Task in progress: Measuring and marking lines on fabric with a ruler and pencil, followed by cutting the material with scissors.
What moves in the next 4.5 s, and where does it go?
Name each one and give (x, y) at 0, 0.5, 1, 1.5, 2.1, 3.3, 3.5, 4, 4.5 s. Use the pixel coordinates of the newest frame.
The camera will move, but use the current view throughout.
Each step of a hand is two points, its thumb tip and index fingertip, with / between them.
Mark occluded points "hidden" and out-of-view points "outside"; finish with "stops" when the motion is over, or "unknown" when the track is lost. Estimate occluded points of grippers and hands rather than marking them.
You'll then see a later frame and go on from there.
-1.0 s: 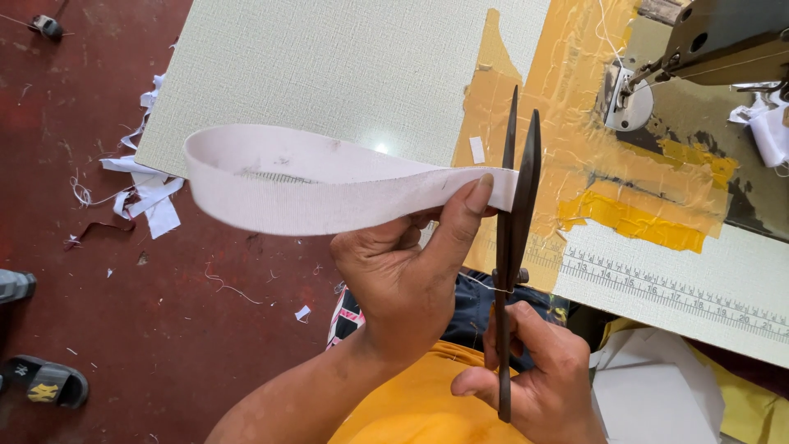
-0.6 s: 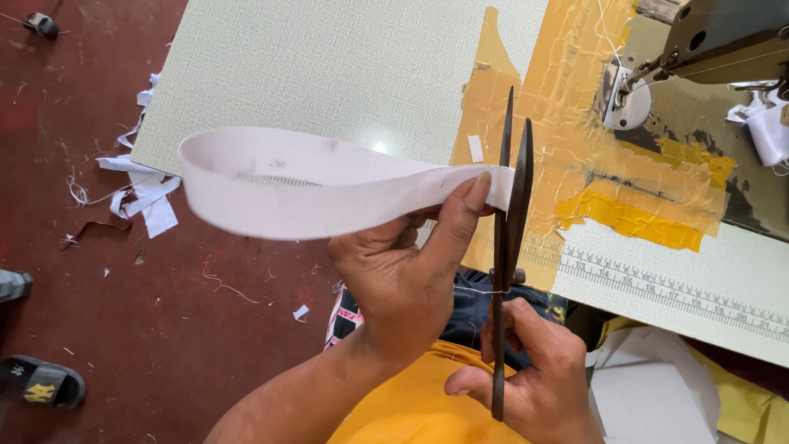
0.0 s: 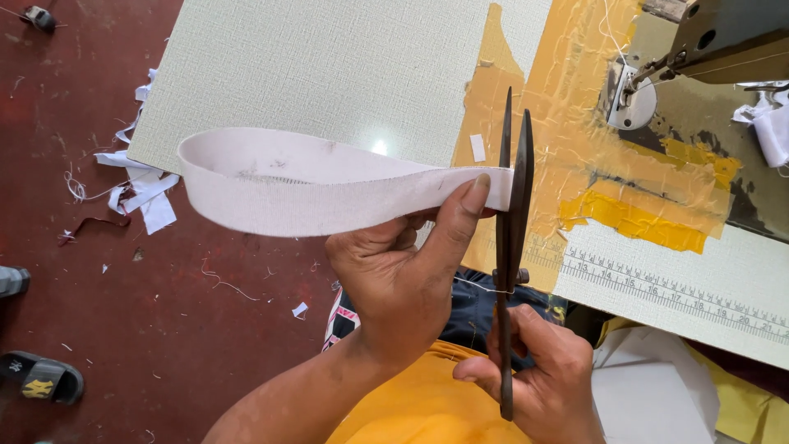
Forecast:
folded white fabric strip: (341, 206) (343, 206) (352, 184) (353, 187) (350, 187) (355, 187) (353, 188) (363, 174) (388, 146)
large dark metal scissors: (508, 253) (509, 255) (517, 262) (506, 255) (507, 253) (508, 254) (508, 254) (510, 249) (690, 259)
left hand: (479, 186)/(486, 198) (481, 186)/(491, 195) (480, 180)/(485, 182) (488, 181)/(495, 182) (485, 180)/(491, 188) (486, 182)/(493, 185) (485, 181)/(493, 187) (485, 178)/(495, 185) (492, 205)/(490, 179)
right hand: (461, 375)/(500, 360) (460, 370)/(506, 361) (464, 393)/(501, 365) (456, 381)/(499, 362) (457, 376)/(503, 361) (460, 360)/(503, 358) (460, 358)/(507, 361) (465, 346)/(519, 364) (660, 331)/(707, 353)

